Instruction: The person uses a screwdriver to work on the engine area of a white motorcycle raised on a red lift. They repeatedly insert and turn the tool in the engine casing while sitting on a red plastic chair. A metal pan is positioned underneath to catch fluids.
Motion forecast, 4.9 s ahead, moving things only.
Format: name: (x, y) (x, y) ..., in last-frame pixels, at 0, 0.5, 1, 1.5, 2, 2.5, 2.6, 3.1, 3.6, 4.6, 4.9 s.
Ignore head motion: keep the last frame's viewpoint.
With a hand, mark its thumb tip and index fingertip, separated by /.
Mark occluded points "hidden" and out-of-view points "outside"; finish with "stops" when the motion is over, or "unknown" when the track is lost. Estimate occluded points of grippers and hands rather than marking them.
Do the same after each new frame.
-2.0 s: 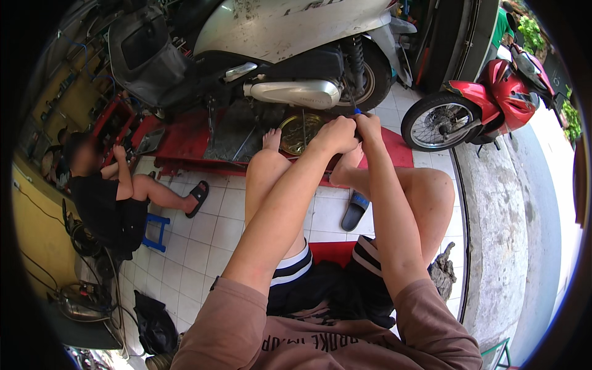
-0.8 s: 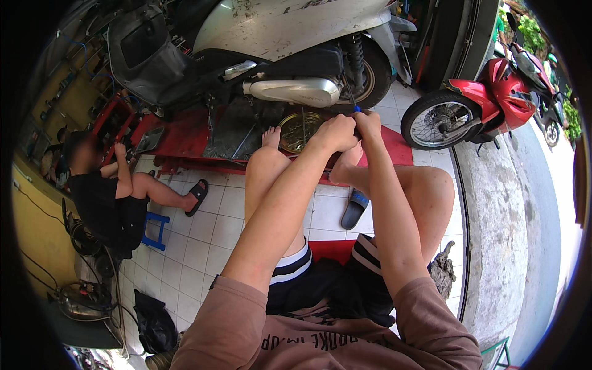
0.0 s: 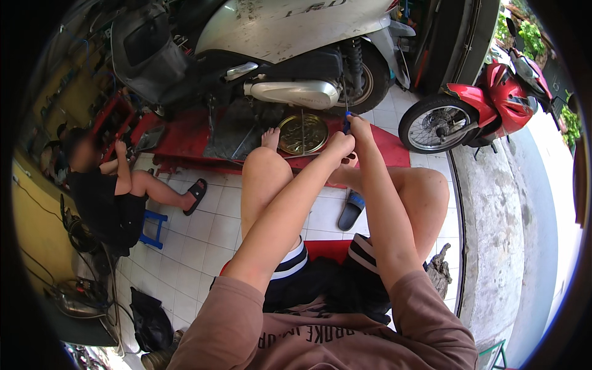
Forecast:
left hand: (350, 134)/(353, 145) (343, 123)/(352, 133) (354, 129)/(346, 136) (296, 131)/(286, 145) (273, 176)/(262, 179) (346, 137)/(337, 136) (350, 134)/(338, 133) (348, 122)/(342, 135) (350, 132)/(340, 131) (339, 113)/(341, 131) (348, 124)/(333, 128)

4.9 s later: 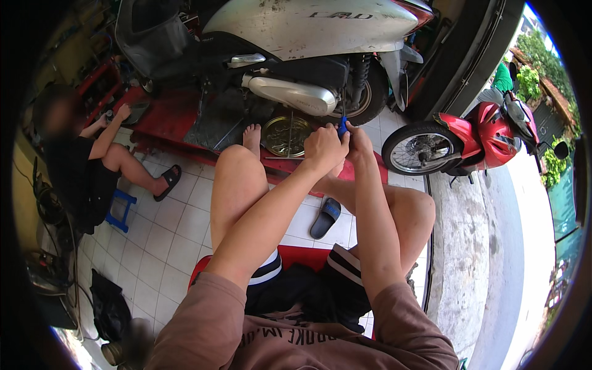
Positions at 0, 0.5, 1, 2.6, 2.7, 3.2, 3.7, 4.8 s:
left hand: (346, 135)/(329, 135) (346, 134)/(334, 144) (346, 130)/(335, 140) (349, 139)/(334, 148) (349, 137)/(334, 148) (352, 142)/(338, 140) (352, 135)/(336, 142) (349, 132)/(335, 137)

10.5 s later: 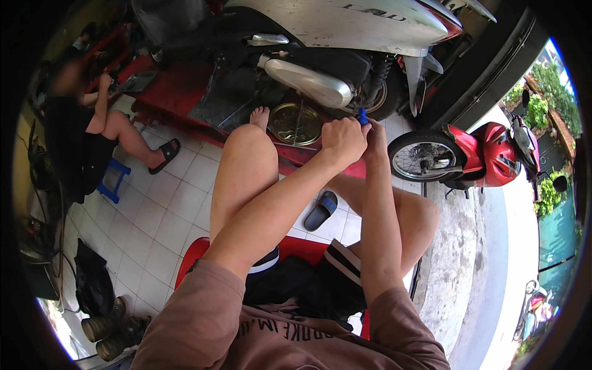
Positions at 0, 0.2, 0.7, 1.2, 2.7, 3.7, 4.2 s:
long screwdriver with blue and black handle: (363, 114) (363, 115) (362, 113) (362, 113) (363, 115) (361, 115) (350, 107)
left hand: (367, 129)/(350, 130) (369, 131)/(352, 131) (367, 129)/(351, 131) (368, 131)/(351, 133) (368, 130)/(351, 123) (367, 131)/(349, 129) (364, 140)/(363, 124)
right hand: (366, 117)/(357, 118) (367, 114)/(360, 118) (367, 116)/(358, 118) (366, 111)/(357, 116) (367, 112)/(355, 114) (365, 116)/(354, 117) (365, 101)/(354, 105)

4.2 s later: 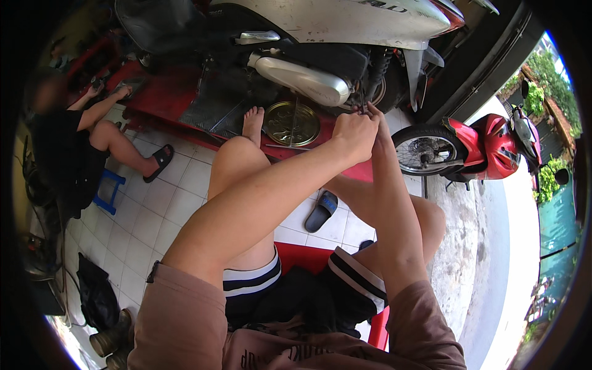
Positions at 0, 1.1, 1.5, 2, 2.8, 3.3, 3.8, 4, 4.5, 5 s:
long screwdriver with blue and black handle: (363, 111) (372, 132) (376, 139) (391, 116) (375, 110) (376, 108) stops
left hand: (377, 147)/(377, 130) (318, 115)/(308, 116) (379, 134)/(369, 131) (404, 149)/(401, 135) (378, 147)/(375, 130) (378, 145)/(376, 128) (378, 144)/(376, 127) (380, 145)/(378, 128) stops
right hand: (378, 104)/(367, 108) (329, 129)/(325, 131) (359, 120)/(349, 118) (388, 104)/(385, 94) (371, 113)/(371, 98) (372, 111)/(373, 97) stops

